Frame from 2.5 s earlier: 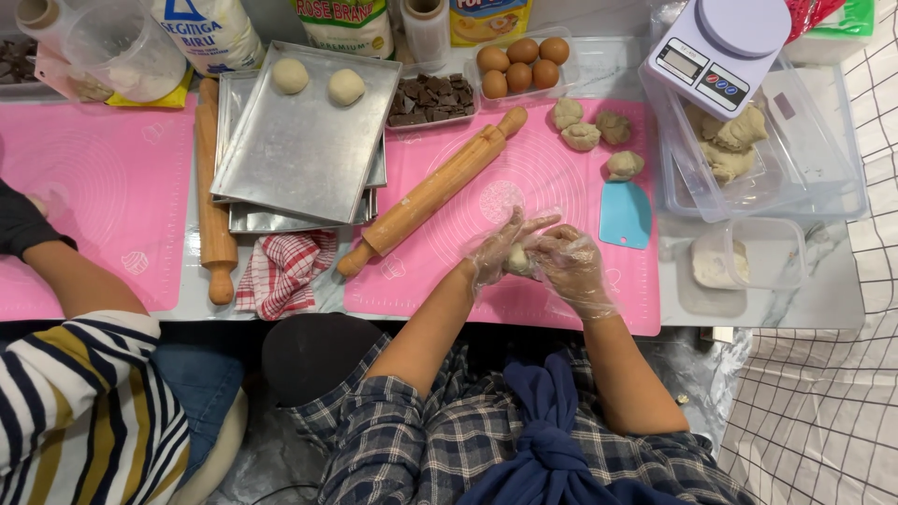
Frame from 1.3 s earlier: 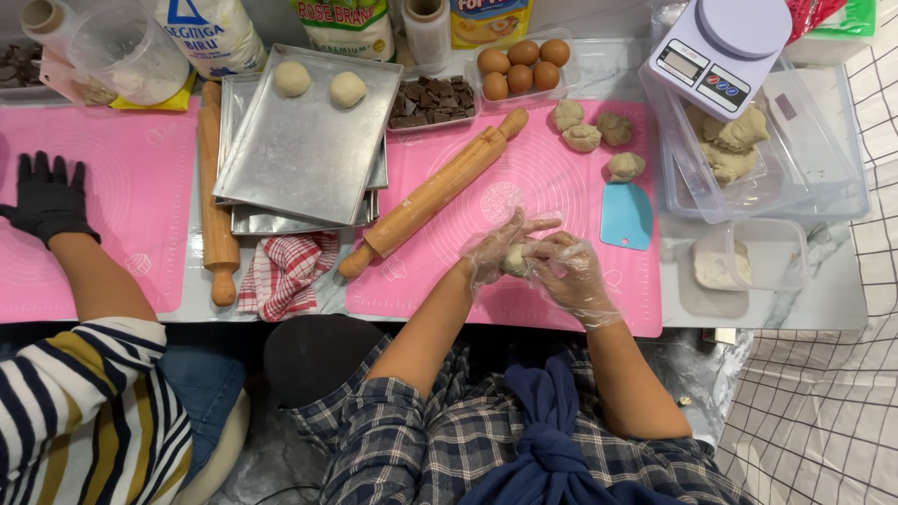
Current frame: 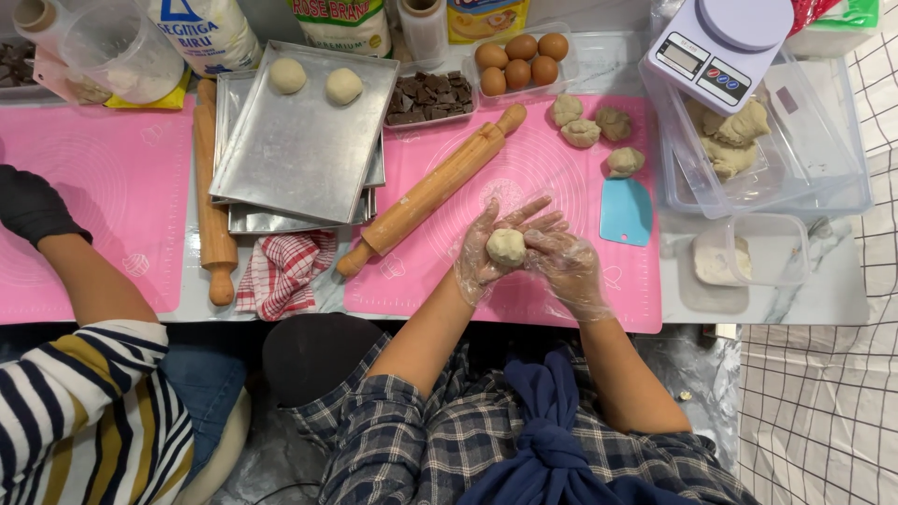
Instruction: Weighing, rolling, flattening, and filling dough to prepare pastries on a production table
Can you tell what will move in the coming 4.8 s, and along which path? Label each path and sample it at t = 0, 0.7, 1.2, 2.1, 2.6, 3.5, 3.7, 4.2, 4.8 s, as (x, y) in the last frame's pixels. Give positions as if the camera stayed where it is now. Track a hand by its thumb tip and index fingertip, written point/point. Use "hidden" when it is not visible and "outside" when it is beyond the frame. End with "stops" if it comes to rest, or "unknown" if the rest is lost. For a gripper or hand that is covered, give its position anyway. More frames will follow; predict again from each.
small round dough ball: (505, 247) (514, 238) (516, 238) (520, 235) (522, 240) (517, 266) (516, 265) (515, 260) (515, 255)
left hand: (494, 198)/(549, 199) (498, 199)/(539, 197) (493, 202)/(528, 205) (485, 207)/(534, 211) (488, 202)/(540, 197) (520, 205)/(563, 221) (521, 204)/(565, 219) (507, 200)/(561, 217) (503, 195)/(554, 211)
right hand: (524, 244)/(529, 233) (528, 250)/(530, 243) (525, 244)/(527, 244) (522, 241)/(527, 240) (515, 248)/(539, 230) (527, 267)/(525, 260) (526, 268)/(527, 263) (531, 267)/(529, 260) (522, 266)/(527, 253)

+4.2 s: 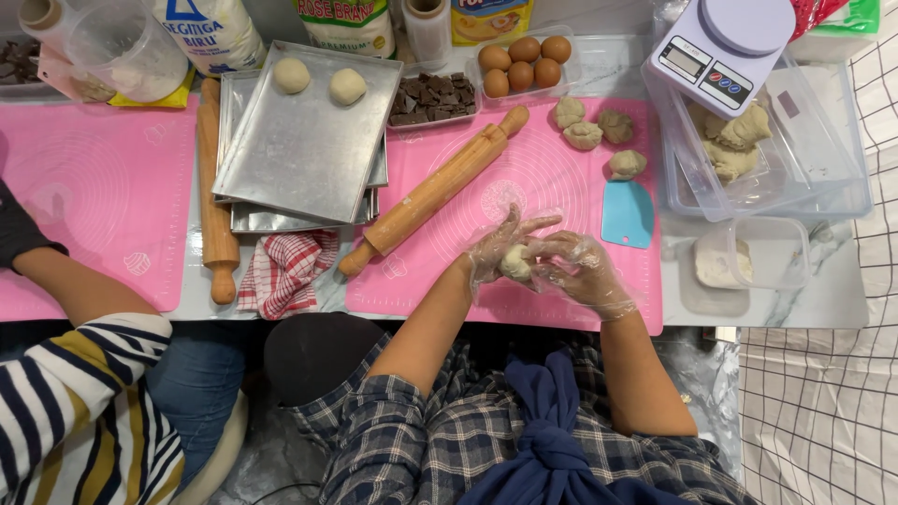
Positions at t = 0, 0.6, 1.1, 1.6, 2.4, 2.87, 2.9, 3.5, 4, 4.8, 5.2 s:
small round dough ball: (516, 261) (517, 256) (511, 238) (547, 217) (525, 225) stops
left hand: (508, 201)/(562, 219) (505, 196)/(555, 212) (506, 201)/(530, 216) (514, 201)/(540, 203) (512, 202)/(532, 202) (511, 198)/(536, 198) (511, 198)/(534, 197) (514, 202)/(532, 197) (510, 202)/(530, 200) (498, 197)/(529, 199) (492, 192)/(530, 198)
right hand: (533, 268)/(530, 261) (523, 267)/(528, 254) (526, 253)/(528, 237) (538, 227)/(549, 211) (536, 238)/(542, 222) (546, 237)/(537, 243) (544, 238)/(536, 243) (531, 245)/(537, 252) (532, 249)/(537, 254) (538, 243)/(540, 248) (533, 251)/(539, 253)

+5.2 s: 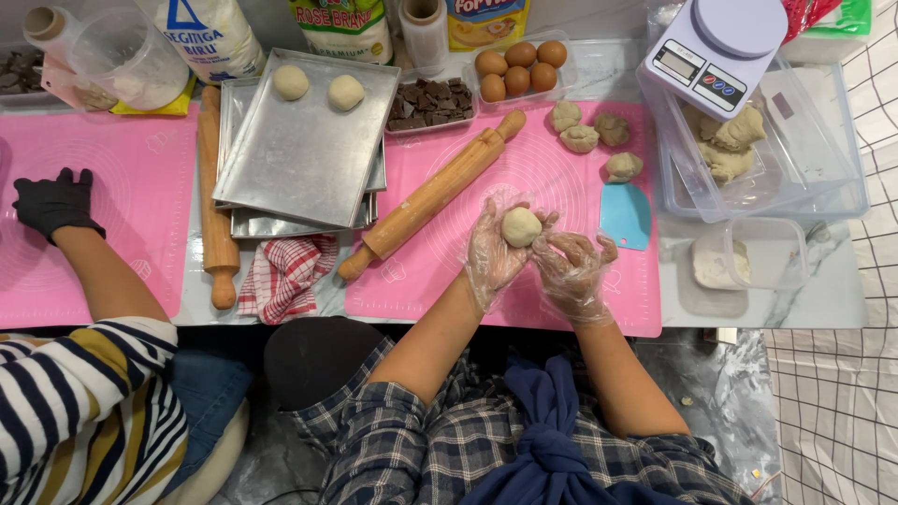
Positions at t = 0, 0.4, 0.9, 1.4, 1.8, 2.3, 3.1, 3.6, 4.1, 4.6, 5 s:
small round dough ball: (521, 227) (520, 227) (517, 224) (521, 229) (520, 228) (526, 245) (535, 236) (538, 230) (537, 228) (530, 236) (540, 224)
left hand: (490, 195)/(527, 200) (487, 197)/(526, 199) (484, 197)/(524, 199) (489, 196)/(534, 199) (476, 190)/(535, 191) (492, 194)/(538, 201) (532, 225)/(529, 221) (496, 200)/(520, 198) (495, 200)/(518, 198) (519, 218)/(528, 216) (481, 195)/(506, 194)
right hand: (531, 253)/(537, 255) (529, 255)/(535, 251) (531, 252)/(529, 251) (516, 267)/(534, 222) (511, 271)/(523, 222) (508, 273)/(533, 216) (510, 246)/(542, 209) (526, 249)/(566, 206) (516, 245)/(520, 210) (512, 268)/(535, 211) (503, 261)/(519, 207)

